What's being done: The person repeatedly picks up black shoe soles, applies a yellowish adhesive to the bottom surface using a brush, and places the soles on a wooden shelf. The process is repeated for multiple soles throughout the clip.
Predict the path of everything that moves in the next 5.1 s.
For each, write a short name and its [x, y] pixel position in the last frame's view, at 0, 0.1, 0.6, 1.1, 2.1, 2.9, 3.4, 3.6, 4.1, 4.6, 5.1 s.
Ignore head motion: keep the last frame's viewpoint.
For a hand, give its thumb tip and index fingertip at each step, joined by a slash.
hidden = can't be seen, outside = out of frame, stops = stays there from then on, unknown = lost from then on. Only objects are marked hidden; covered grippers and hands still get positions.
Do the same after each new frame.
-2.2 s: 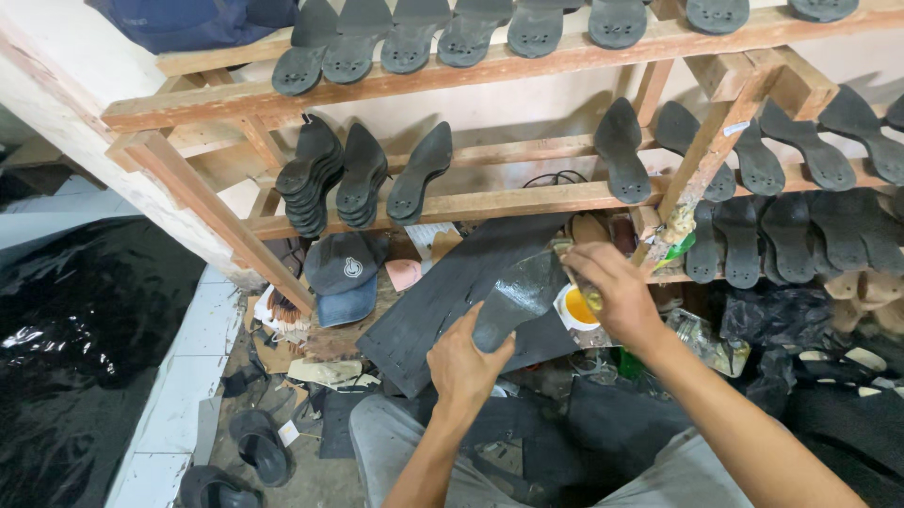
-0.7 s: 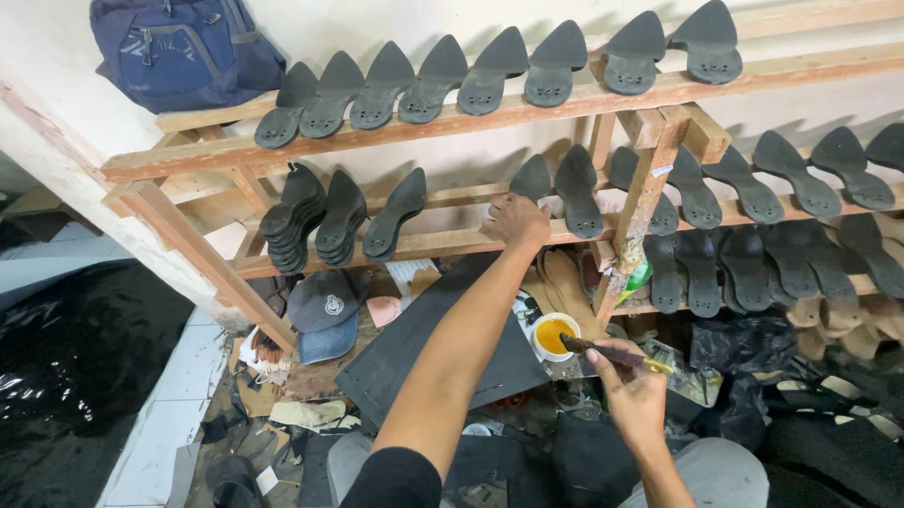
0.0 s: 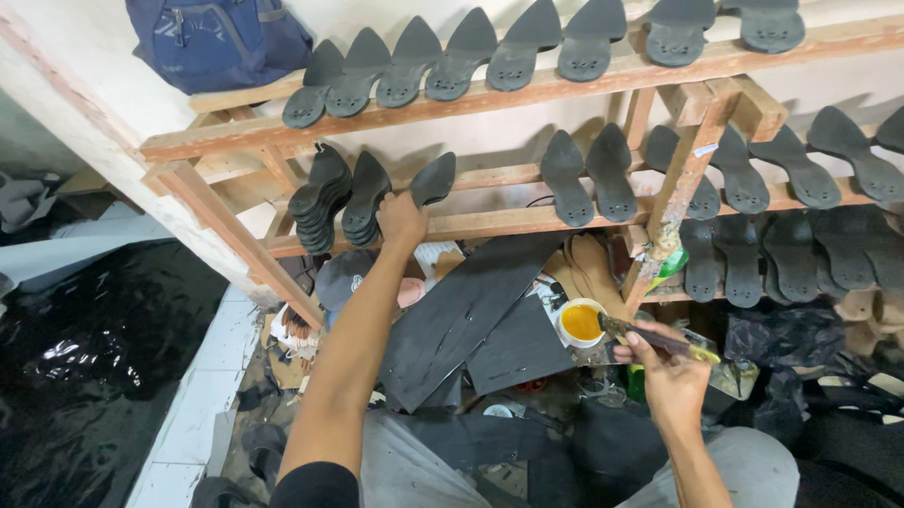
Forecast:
glue brush: [657, 339] [650, 330] [640, 322] [600, 314] [556, 318] [572, 312] [560, 312] [558, 295] [561, 314] [548, 311] [569, 300]
black shoe sole: [428, 185] [430, 178] [414, 173] [510, 334] [529, 347] [526, 324] [517, 323] [519, 318] [511, 306] stops
left hand: [427, 207]/[410, 198] [430, 212]/[411, 198] [427, 199]/[403, 192] [507, 372]/[479, 341] [523, 375]/[510, 336] [517, 362]/[494, 322] [515, 359]/[488, 320] [517, 357]/[490, 319] [507, 347]/[478, 312] [512, 351]/[480, 317] [514, 348]/[485, 315]
right hand: [635, 337]/[641, 324] [626, 330]/[637, 310] [618, 325]/[622, 313] [590, 324]/[602, 317] [552, 329]/[544, 312] [555, 329]/[558, 314] [563, 315]/[552, 291] [555, 322]/[549, 301] [559, 317]/[559, 305] [560, 323]/[549, 301] [571, 298]/[567, 278]

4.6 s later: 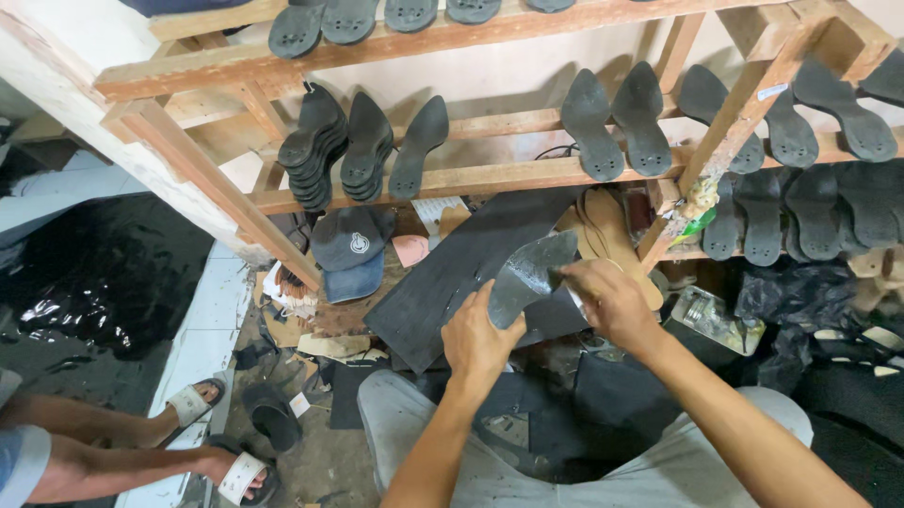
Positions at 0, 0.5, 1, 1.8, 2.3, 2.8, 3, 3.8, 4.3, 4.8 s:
glue brush: [565, 274] [590, 264] [662, 228] [705, 283] [627, 275] [621, 273] [608, 283] [614, 251] [567, 243] [603, 232]
black shoe sole: [528, 275] [533, 269] [507, 185] [542, 125] stops
black shoe sole: [418, 145] [418, 145] [418, 145] [419, 152] [451, 140] [516, 300] [529, 298] [559, 280] [552, 272] [552, 262]
left hand: [525, 314]/[491, 279] [528, 312]/[497, 278] [529, 242]/[476, 206] [468, 145]/[445, 125] [453, 197]/[428, 168] [516, 341]/[488, 309] [525, 335]/[494, 312] [538, 313]/[524, 269] [543, 302]/[527, 254] [539, 297]/[517, 251]
right hand: [577, 286]/[567, 263] [592, 262]/[589, 240] [624, 251]/[631, 243] [673, 290]/[676, 280] [619, 280]/[623, 272] [614, 279]/[616, 272] [606, 280]/[608, 273] [606, 257]/[608, 239] [576, 254]/[563, 240] [588, 251]/[595, 240]

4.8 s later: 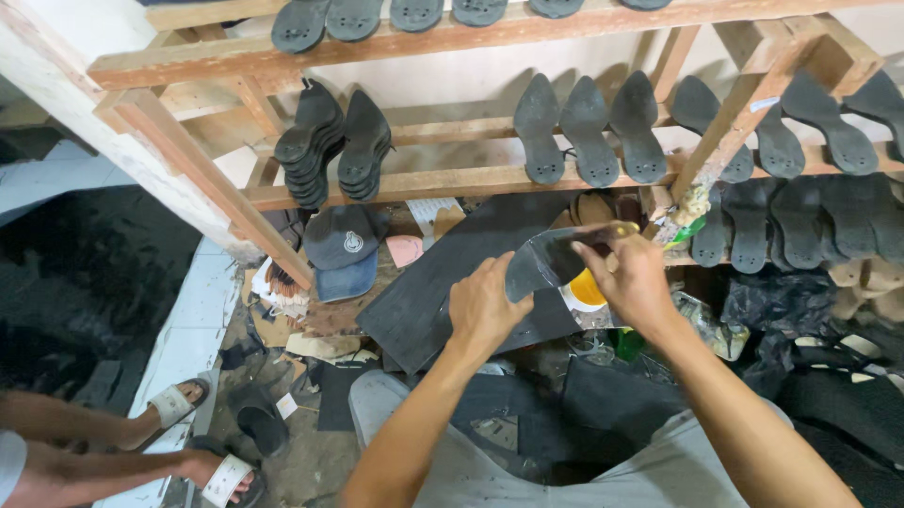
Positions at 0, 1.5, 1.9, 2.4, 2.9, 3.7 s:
glue brush: [596, 234] [557, 261] [586, 217] [578, 219] [645, 257] [636, 353]
black shoe sole: [545, 262] [528, 243] [524, 254] [519, 253] [456, 120] [491, 131]
left hand: [532, 296]/[511, 251] [521, 286]/[488, 246] [516, 292]/[486, 253] [513, 292]/[481, 254] [487, 169]/[444, 143] [388, 154]/[366, 144]
right hand: [581, 252]/[588, 241] [559, 266]/[560, 249] [580, 225]/[592, 223] [573, 225]/[573, 212] [623, 269]/[626, 259] [616, 350]/[623, 338]

